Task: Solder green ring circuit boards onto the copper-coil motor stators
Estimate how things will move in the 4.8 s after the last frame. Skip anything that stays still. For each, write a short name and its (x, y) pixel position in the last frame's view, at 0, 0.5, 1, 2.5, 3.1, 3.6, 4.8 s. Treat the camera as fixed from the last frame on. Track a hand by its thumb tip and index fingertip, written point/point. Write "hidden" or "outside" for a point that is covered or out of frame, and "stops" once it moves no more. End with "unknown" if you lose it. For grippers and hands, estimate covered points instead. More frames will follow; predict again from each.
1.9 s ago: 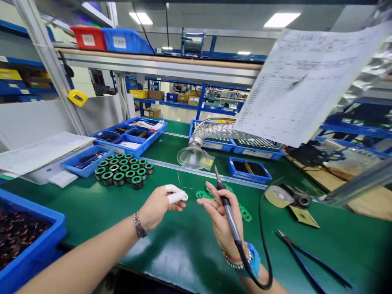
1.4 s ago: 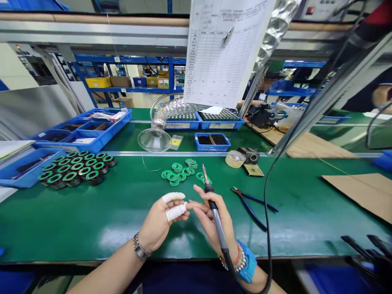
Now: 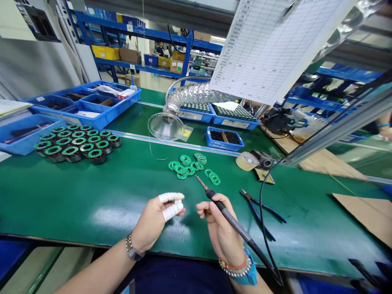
soldering iron: (225, 212) (214, 218) (210, 221) (167, 189) (177, 196) (176, 194) (161, 187)
left hand: (184, 204)/(183, 198) (191, 209)/(189, 205) (192, 210)/(192, 205) (188, 199)/(188, 189) (201, 215)/(196, 200) (198, 205)/(195, 202) (184, 196)/(180, 182)
right hand: (212, 204)/(213, 199) (199, 214)/(203, 207) (196, 218)/(196, 213) (234, 209)/(213, 192) (208, 213)/(208, 194) (199, 214)/(206, 193) (197, 230)/(202, 174)

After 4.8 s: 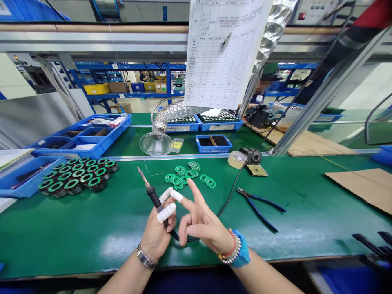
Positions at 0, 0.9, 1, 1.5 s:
soldering iron: (156, 200) (168, 206) (166, 206) (169, 207)
left hand: (176, 204)/(173, 192) (187, 212)/(179, 195) (184, 211)/(179, 195) (189, 215)/(179, 195)
right hand: (187, 230)/(188, 180) (199, 231)/(189, 185) (201, 228)/(189, 186) (206, 228)/(186, 187)

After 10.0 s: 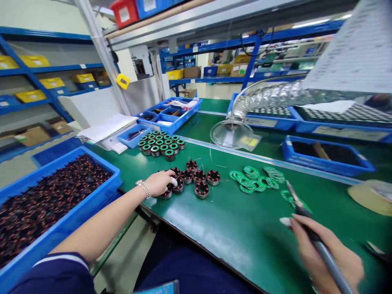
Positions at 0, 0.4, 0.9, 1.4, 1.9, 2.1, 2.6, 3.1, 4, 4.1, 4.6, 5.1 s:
soldering iron: hidden (333, 242) (318, 208) (313, 238) (285, 252) (291, 255) (315, 269) (370, 293) (308, 267) (304, 267) (379, 293) (363, 289)
bunch of copper-coil stators: (172, 185) (198, 173) (193, 169) stops
copper-coil motor stator: (202, 189) (202, 189) (207, 189) (223, 222) (233, 236) (238, 241) (244, 243) (241, 241) (254, 240) (253, 239) (253, 235) (254, 235)
green ring circuit board: hidden (309, 207) (301, 219) (295, 230) (289, 234) (287, 235) (281, 238) stops
left hand: (164, 185)/(176, 188) (193, 175)/(204, 170) (204, 199)/(206, 187) (211, 229)/(210, 209) (236, 247)/(242, 224) (240, 255)/(247, 230) (244, 254)/(255, 229) (236, 240)/(253, 231) (256, 255)/(263, 229) (257, 255)/(263, 228) (254, 247)/(263, 227) (254, 246)/(265, 226)

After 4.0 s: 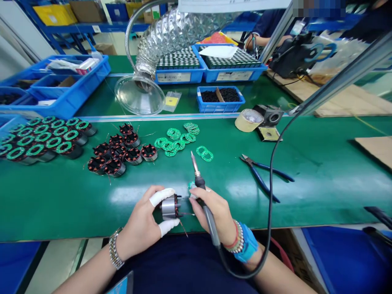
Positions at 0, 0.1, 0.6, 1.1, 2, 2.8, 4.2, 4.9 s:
soldering iron: (205, 204) (203, 206) (238, 196) (233, 198) (230, 197) (234, 195) (198, 192) (176, 194)
copper-coil motor stator: (170, 207) (171, 205) (172, 201) (173, 199) (173, 199) (173, 199) (166, 198) (161, 201)
green ring circuit board: (192, 189) (192, 189) (192, 189) (192, 189) (192, 189) (192, 189) (182, 199) (165, 196)
left hand: (174, 218)/(175, 193) (175, 217)/(176, 192) (175, 210)/(177, 189) (175, 208)/(179, 187) (175, 207)/(178, 187) (175, 207)/(179, 187) (174, 211)/(165, 187) (171, 212)/(167, 186)
right hand: (195, 200)/(189, 192) (195, 201)/(187, 193) (224, 194)/(219, 187) (220, 196)/(216, 194) (219, 197)/(214, 194) (225, 196)/(220, 191) (178, 211)/(188, 177) (156, 209)/(159, 181)

